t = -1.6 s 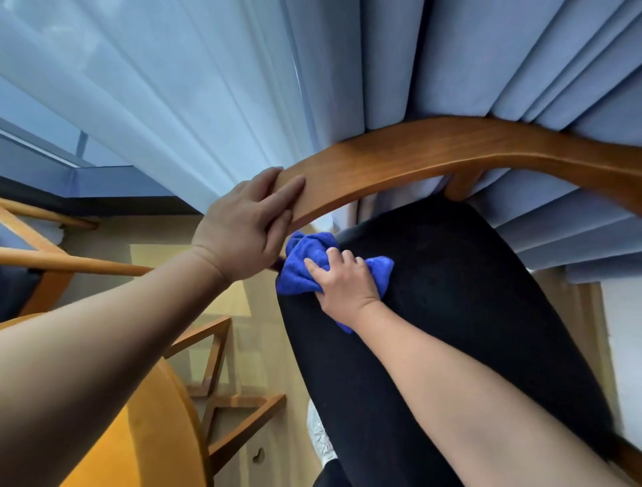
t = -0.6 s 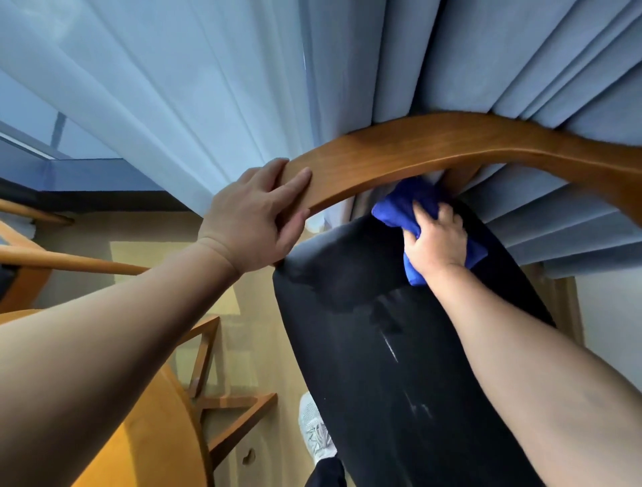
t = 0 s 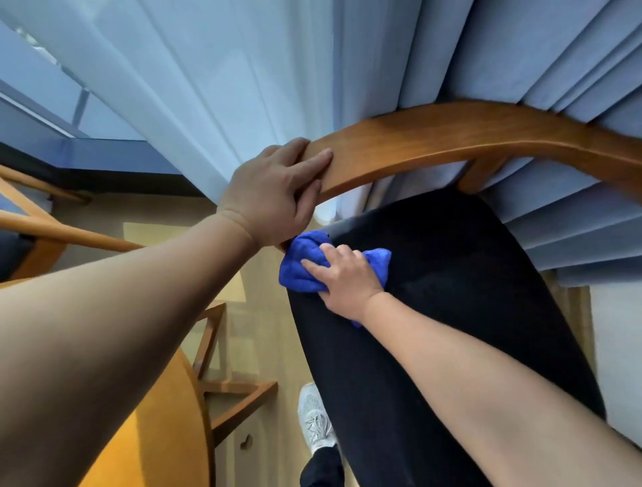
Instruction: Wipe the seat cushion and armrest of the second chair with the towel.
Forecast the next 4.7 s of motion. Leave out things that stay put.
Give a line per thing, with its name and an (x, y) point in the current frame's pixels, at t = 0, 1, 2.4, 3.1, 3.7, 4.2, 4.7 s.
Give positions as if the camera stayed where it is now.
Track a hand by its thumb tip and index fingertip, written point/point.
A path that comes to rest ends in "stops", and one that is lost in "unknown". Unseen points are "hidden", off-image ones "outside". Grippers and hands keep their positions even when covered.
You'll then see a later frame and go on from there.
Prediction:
blue towel: (319, 264) (333, 371) (406, 294) (434, 305) (456, 263) (483, 249) (512, 248)
left hand: (317, 180)/(329, 151) (261, 251)/(247, 209) (330, 376)/(339, 324) (331, 377)/(339, 324) (368, 349)/(386, 304) (373, 345)/(391, 301) (369, 349)/(389, 303)
right hand: (319, 285)/(305, 258) (360, 414)/(332, 387) (409, 321)/(397, 289) (448, 322)/(429, 297) (462, 285)/(455, 253) (486, 268)/(488, 236) (513, 259)/(527, 232)

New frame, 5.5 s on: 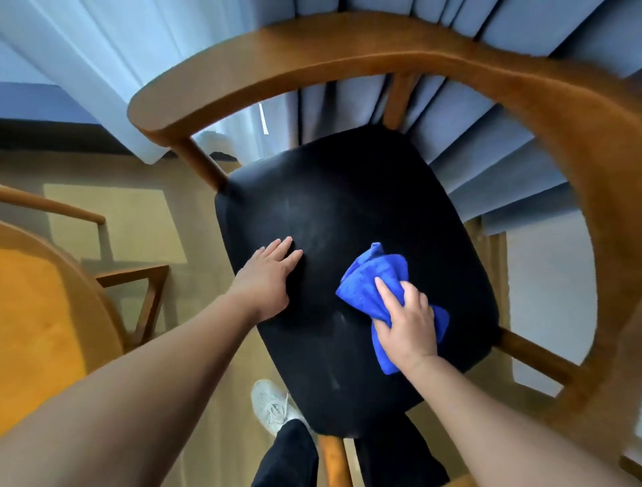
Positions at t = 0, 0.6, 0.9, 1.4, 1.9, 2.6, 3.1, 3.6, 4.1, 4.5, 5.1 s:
blue towel: (381, 293) (267, 278) (266, 281) (266, 282) (300, 361) (312, 378) (315, 393) (446, 341) (422, 294) (461, 270) (434, 206)
left hand: (278, 287)/(298, 244) (238, 410)/(236, 366) (245, 442)/(234, 402) outside outside outside outside outside (300, 368)/(302, 393) (299, 342)/(296, 334) (297, 316)/(322, 276)
right hand: (375, 322)/(377, 285) (288, 293)/(262, 282) (281, 292)/(252, 278) (279, 297)/(249, 277) (327, 375)/(288, 379) (344, 374)/(308, 390) (344, 399)/(309, 414) (474, 338)/(455, 369) (442, 306)/(402, 303) (472, 286)/(461, 246) (451, 223)/(441, 189)

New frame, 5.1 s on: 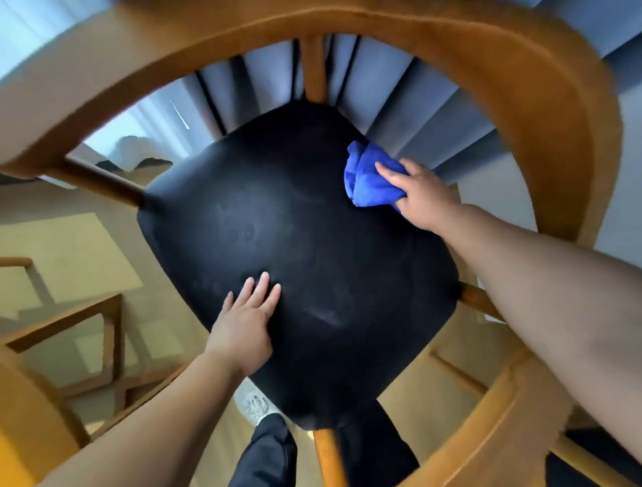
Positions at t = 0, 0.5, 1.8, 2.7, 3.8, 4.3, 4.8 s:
blue towel: (376, 179) (427, 250) (346, 281) (305, 221) (215, 305) (53, 172) outside
left hand: (257, 327)/(275, 278) (254, 326)/(278, 278) (193, 332)/(214, 304) (135, 319)/(149, 280) (77, 343)/(87, 300) outside/(4, 260) outside
right hand: (396, 193)/(379, 160) (427, 277)/(437, 241) (339, 311)/(341, 268) (311, 244)/(301, 203) (227, 334)/(195, 304) (64, 198)/(40, 118) outside

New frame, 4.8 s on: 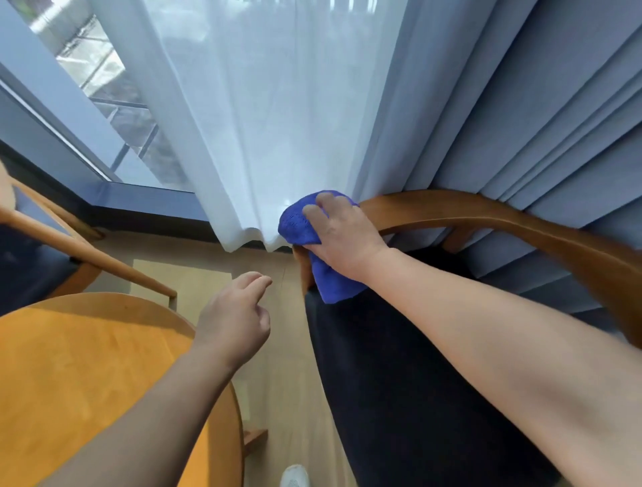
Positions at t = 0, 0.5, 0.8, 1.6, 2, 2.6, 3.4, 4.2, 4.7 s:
blue towel: (316, 233) (319, 226) (349, 211) (440, 202) (481, 208) (527, 224) (612, 252) outside outside
left hand: (258, 306)/(269, 279) (265, 297)/(274, 271) (292, 282)/(301, 256) (369, 264)/(380, 243) (403, 265)/(415, 248) (446, 272)/(458, 251) (482, 294)/(498, 272) (509, 355)/(533, 336) (500, 434)/(522, 406)
right hand: (305, 239)/(309, 208) (330, 264)/(304, 219) (360, 248)/(341, 203) (454, 237)/(435, 203) (488, 240)/(474, 204) (532, 262)/(520, 216) (597, 292)/(601, 238) outside outside

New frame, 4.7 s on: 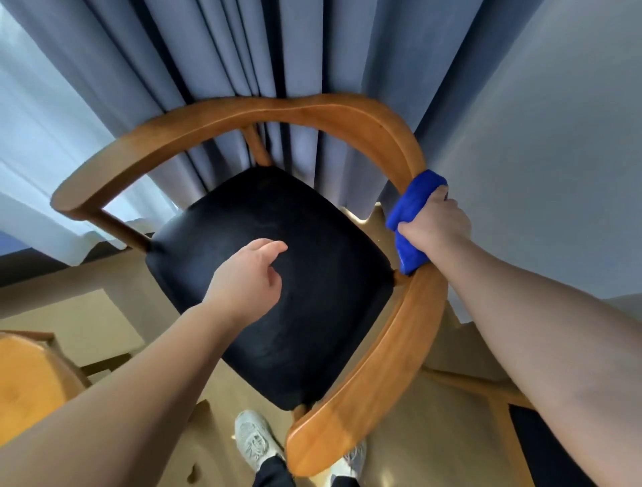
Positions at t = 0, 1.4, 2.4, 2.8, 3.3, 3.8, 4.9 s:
blue towel: (413, 213) (368, 369) (373, 357) (346, 161) (308, 123) (365, 135) (361, 129)
left hand: (268, 267)/(284, 241) (213, 350)/(238, 311) (170, 272)/(193, 228) (179, 200)/(183, 159) (186, 166)/(180, 119) (196, 175)/(184, 124) (198, 179)/(183, 129)
right hand: (401, 225)/(444, 187) (326, 369)/(414, 356) (385, 384)/(375, 345) (367, 186)/(341, 171) (297, 147)/(281, 132) (347, 168)/(339, 148) (351, 172)/(337, 142)

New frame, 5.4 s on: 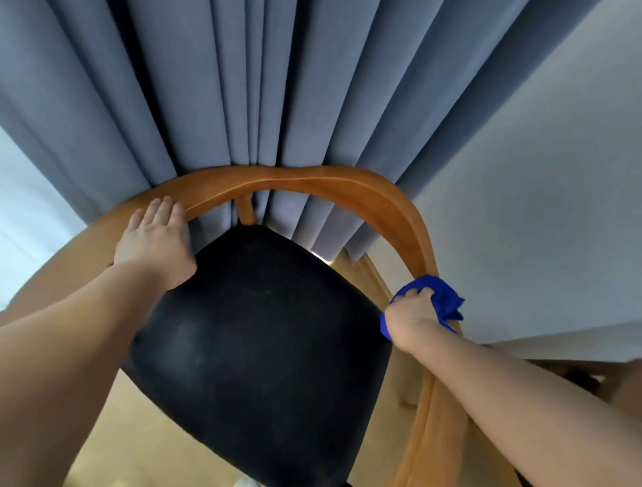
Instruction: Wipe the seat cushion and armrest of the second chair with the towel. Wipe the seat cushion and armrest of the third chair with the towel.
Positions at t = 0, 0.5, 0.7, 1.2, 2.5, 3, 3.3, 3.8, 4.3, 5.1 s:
blue towel: (426, 301) (493, 351) outside outside outside outside outside outside outside (569, 484)
left hand: (183, 248)/(177, 198) (422, 331)/(458, 263) (631, 474)/outside outside outside outside outside outside outside (630, 435)/(623, 405)
right hand: (412, 334)/(404, 309) (520, 392)/(481, 303) outside outside outside outside outside outside outside outside/(563, 453)

